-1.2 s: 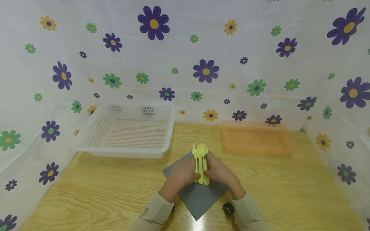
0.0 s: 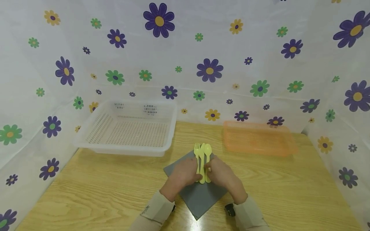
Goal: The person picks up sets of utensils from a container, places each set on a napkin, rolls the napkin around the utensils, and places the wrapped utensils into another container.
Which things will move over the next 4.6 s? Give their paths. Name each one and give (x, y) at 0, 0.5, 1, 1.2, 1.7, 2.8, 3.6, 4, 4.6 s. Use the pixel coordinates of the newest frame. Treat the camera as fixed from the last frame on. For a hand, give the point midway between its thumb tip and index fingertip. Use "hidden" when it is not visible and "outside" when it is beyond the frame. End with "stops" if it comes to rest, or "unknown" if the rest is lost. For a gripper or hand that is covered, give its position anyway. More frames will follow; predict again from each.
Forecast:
yellow plastic utensil set: (203, 162) (204, 161) (203, 161) (203, 161) (203, 161) (208, 156) stops
left hand: (191, 169) (192, 168) (192, 166) (192, 165) (190, 173) (188, 194) (189, 194) (191, 192) (192, 188)
right hand: (200, 168) (201, 169) (201, 167) (201, 166) (203, 167) (218, 191) (213, 196) (212, 193) (207, 188)

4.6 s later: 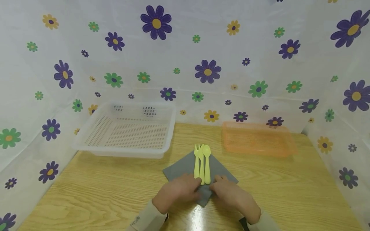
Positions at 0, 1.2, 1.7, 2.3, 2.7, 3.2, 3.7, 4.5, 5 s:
gray napkin: (201, 181) (201, 176) (201, 174) stops
left hand: (191, 189) (184, 177) (182, 173) (182, 171) (179, 169) (178, 171) (178, 169) (179, 169) (183, 171)
right hand: (206, 190) (209, 182) (210, 178) (211, 179) (212, 180) (212, 179) (211, 177) (211, 176) (209, 174)

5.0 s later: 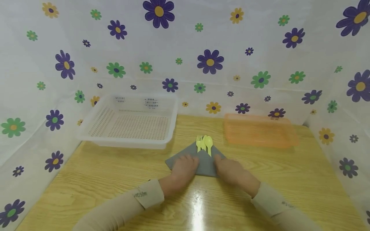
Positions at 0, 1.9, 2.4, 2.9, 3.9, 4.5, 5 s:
left hand: (185, 162) (179, 163) (178, 157) (208, 166) (206, 164) (203, 161) (202, 162)
right hand: (211, 165) (227, 173) (226, 172) (226, 172) (226, 166) (221, 162) (217, 165)

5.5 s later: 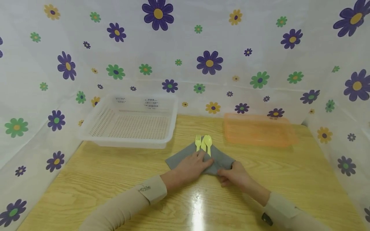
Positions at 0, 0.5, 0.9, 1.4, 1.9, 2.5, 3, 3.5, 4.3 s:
left hand: (202, 159) (201, 157) (201, 157) (204, 157) (205, 156) (201, 155) (195, 151) (189, 158) (189, 157)
right hand: (212, 167) (207, 162) (205, 165) (206, 168) (206, 167) (203, 167) (200, 167) (199, 169) (193, 163)

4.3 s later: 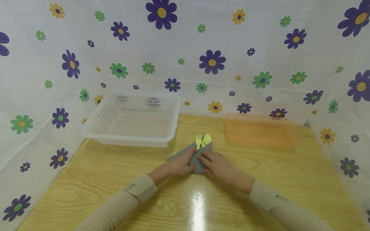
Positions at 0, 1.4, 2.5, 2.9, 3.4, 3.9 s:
left hand: (190, 156) (188, 156) (188, 167) stops

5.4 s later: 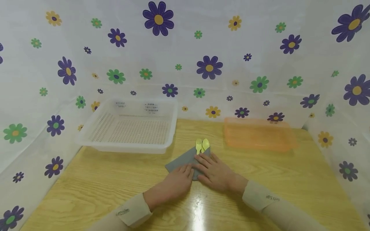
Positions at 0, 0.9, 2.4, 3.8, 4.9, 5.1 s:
gray napkin: (192, 162) (192, 162) (193, 161) hidden (202, 160) (202, 160)

